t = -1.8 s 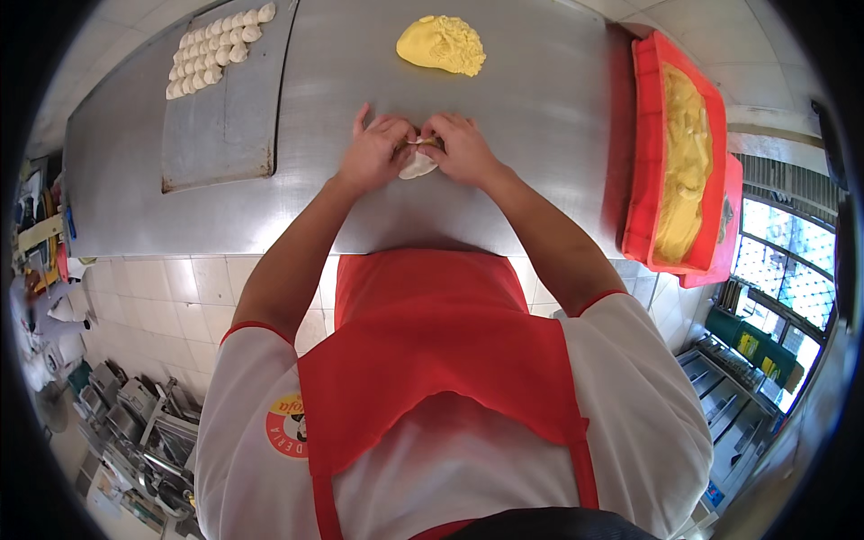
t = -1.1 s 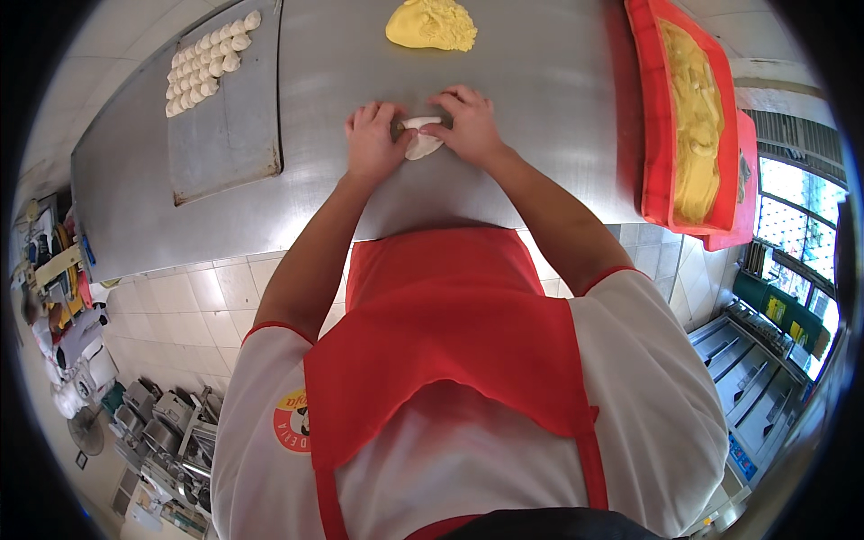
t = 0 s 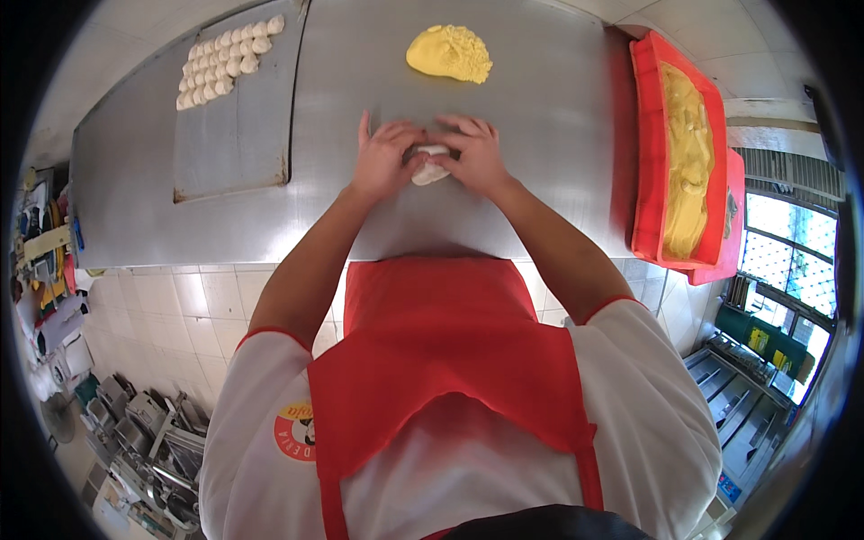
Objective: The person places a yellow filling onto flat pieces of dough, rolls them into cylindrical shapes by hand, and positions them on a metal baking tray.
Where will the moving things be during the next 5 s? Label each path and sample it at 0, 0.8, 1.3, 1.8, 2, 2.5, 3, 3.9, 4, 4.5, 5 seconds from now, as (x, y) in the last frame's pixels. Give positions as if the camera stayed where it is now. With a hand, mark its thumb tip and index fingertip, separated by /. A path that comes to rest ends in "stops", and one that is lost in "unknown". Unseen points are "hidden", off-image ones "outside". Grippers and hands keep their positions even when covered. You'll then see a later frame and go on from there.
white dough piece: (431, 163) (428, 168) (432, 164) (435, 175) (433, 170) (455, 200) (498, 196) (570, 190) (645, 209) (690, 214) (690, 214)
white dough piece: hidden hidden hidden hidden hidden hidden hidden (234, 67) (244, 62) (411, 109) (413, 183)
left hand: (421, 163)/(424, 148) (418, 172)/(416, 149) (423, 178)/(426, 153) (420, 181)/(421, 155) (423, 182)/(422, 154) (443, 219)/(444, 190) (374, 230)/(376, 200) (243, 68)/(233, 65) (251, 66)/(242, 61) (386, 86)/(408, 93) (402, 130)/(413, 165)
right hand: (434, 166)/(427, 141) (429, 180)/(426, 145) (426, 181)/(423, 143) (432, 187)/(429, 150) (428, 186)/(426, 151) (463, 213)/(458, 195) (466, 136)/(514, 111) (594, 188)/(589, 176) (664, 223)/(654, 211) (403, 124)/(421, 98) (433, 127)/(408, 152)

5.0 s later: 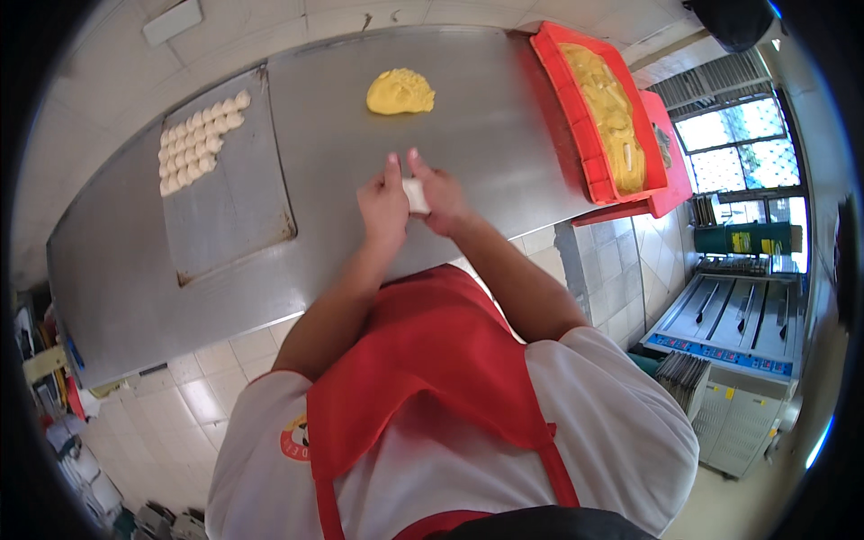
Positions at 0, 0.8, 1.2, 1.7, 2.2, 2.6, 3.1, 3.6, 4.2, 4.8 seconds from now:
small lump of yellow filling: hidden hidden hidden hidden hidden (438, 123) (434, 155) (436, 138) (420, 175) hidden
left hand: (394, 156)/(408, 185) (421, 224)/(423, 195) (408, 234)/(411, 201) (402, 231)/(397, 200) (404, 226)/(396, 198) (402, 229)/(396, 200) (421, 150)/(419, 151) (394, 69)/(392, 51) (416, 182)/(417, 170) (411, 181)/(407, 175)
right hand: (416, 149)/(398, 177) (444, 217)/(431, 188) (432, 132)/(431, 117) (419, 98)/(418, 90) (413, 94)/(409, 84) (437, 125)/(432, 120) (426, 161)/(426, 148) (433, 144)/(433, 134) (426, 185)/(422, 171) (417, 181)/(412, 163)

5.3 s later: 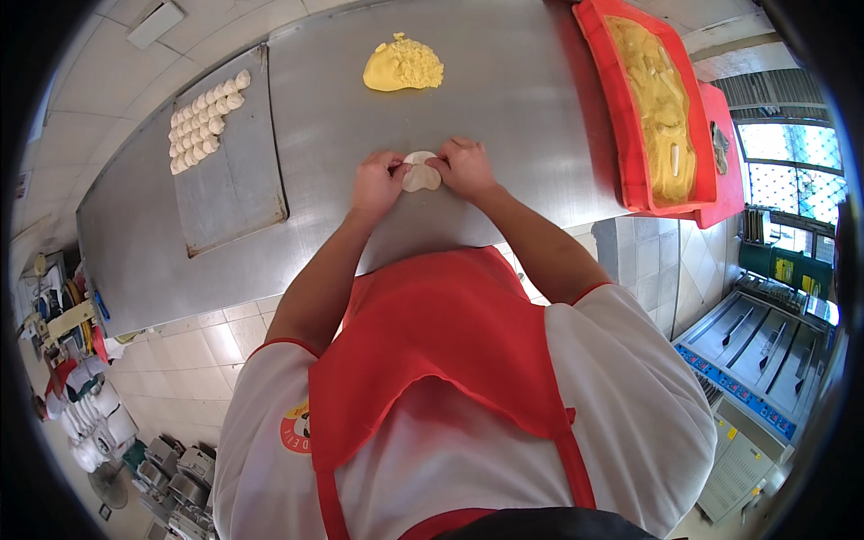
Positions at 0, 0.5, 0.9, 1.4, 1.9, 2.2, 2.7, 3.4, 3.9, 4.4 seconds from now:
left hand: (407, 169)/(403, 154) (409, 153)/(401, 141) (410, 168)/(407, 155) (414, 171)/(408, 157) (413, 180)/(411, 160) (409, 178)/(407, 158) (412, 173)/(410, 151) (414, 182)/(412, 159) (414, 193)/(416, 169) (413, 193)/(410, 168)
right hand: (429, 167)/(436, 159) (428, 160)/(433, 150) (425, 166)/(422, 146) (430, 167)/(426, 148) (425, 177)/(420, 151) (426, 178)/(422, 152) (417, 179)/(419, 146) (422, 191)/(422, 159) (421, 195)/(425, 160) (423, 200)/(423, 172)

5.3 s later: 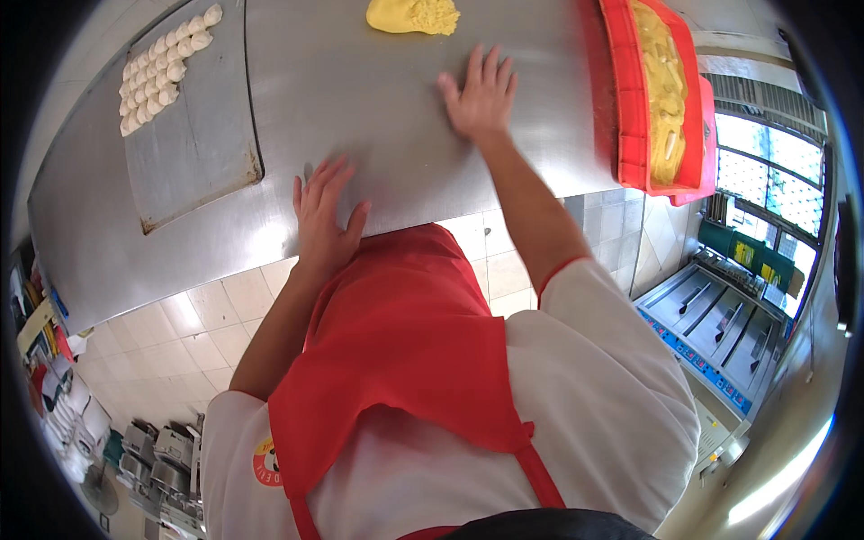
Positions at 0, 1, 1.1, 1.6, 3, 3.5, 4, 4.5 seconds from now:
white dough piece: hidden (598, 88) (653, 74) (666, 65) stops
white dough piece: (212, 15) (217, 23) (206, 16) (397, 46) (426, 120) stops
small lump of yellow filling: hidden hidden hidden hidden hidden hidden (445, 26) (468, 25)
left hand: (365, 203)/(353, 169) (210, 35)/(221, 15) (205, 28)/(210, 10) (361, 54)/(380, 41) (406, 162)/(417, 131) (391, 169)/(405, 138) (385, 177)/(396, 145) (387, 170)/(398, 138)
right hand: (439, 82)/(481, 51) (624, 86)/(610, 81) (646, 82)/(637, 76) (400, 70)/(405, 55) (444, 161)/(434, 129) (456, 47)/(460, 34) (440, 28)/(449, 20) (467, 24)/(473, 17)

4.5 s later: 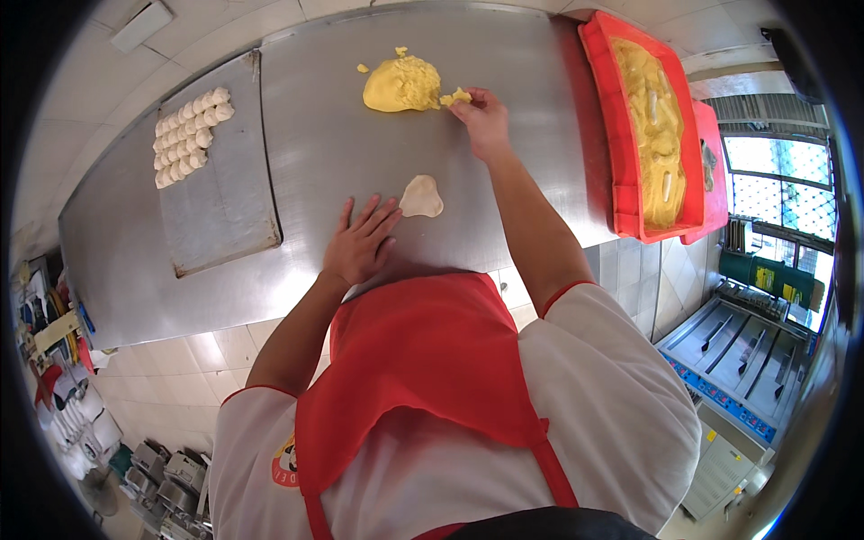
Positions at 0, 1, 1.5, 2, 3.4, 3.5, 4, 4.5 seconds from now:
small lump of yellow filling: (456, 97) (420, 183) (425, 180) hidden hidden hidden hidden hidden
left hand: (389, 240)/(398, 211) (406, 195)/(407, 172) (410, 185)/(412, 172) (409, 188)/(408, 178) (409, 195)/(406, 180) (410, 192)/(406, 177) (408, 203)/(406, 182) (408, 198)/(405, 181)
right hand: (454, 97)/(461, 89) (422, 187)/(424, 171) (423, 188)/(424, 165) (425, 191)/(426, 178) (423, 198)/(422, 177) (419, 196)/(419, 174) (416, 209)/(417, 177) (413, 207)/(417, 174)

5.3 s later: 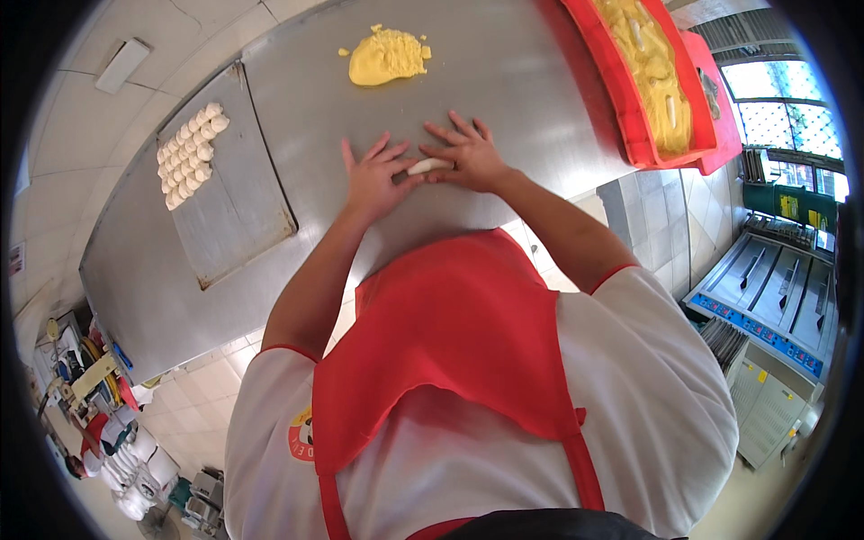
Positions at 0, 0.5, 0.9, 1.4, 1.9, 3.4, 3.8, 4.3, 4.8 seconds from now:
white dough piece: (429, 166) (427, 154) (430, 157) (434, 166) (468, 185) (626, 54) (658, 40) stops
white dough piece: hidden hidden hidden hidden hidden (220, 110) (237, 81) (373, 130) (452, 103)
left hand: (417, 172)/(412, 154) (419, 163)/(413, 142) (422, 169)/(417, 145) (421, 176)/(416, 153) (448, 199)/(441, 171) (213, 113)/(207, 106) (236, 94)/(227, 85) (355, 103)/(372, 131) (350, 140)/(380, 149)
right hand: (430, 175)/(424, 137) (426, 167)/(422, 128) (430, 172)/(424, 135) (432, 178)/(426, 147) (473, 199)/(470, 173) (637, 60)/(637, 55) (497, 84)/(491, 76) (381, 135)/(384, 125) (451, 103)/(450, 100)

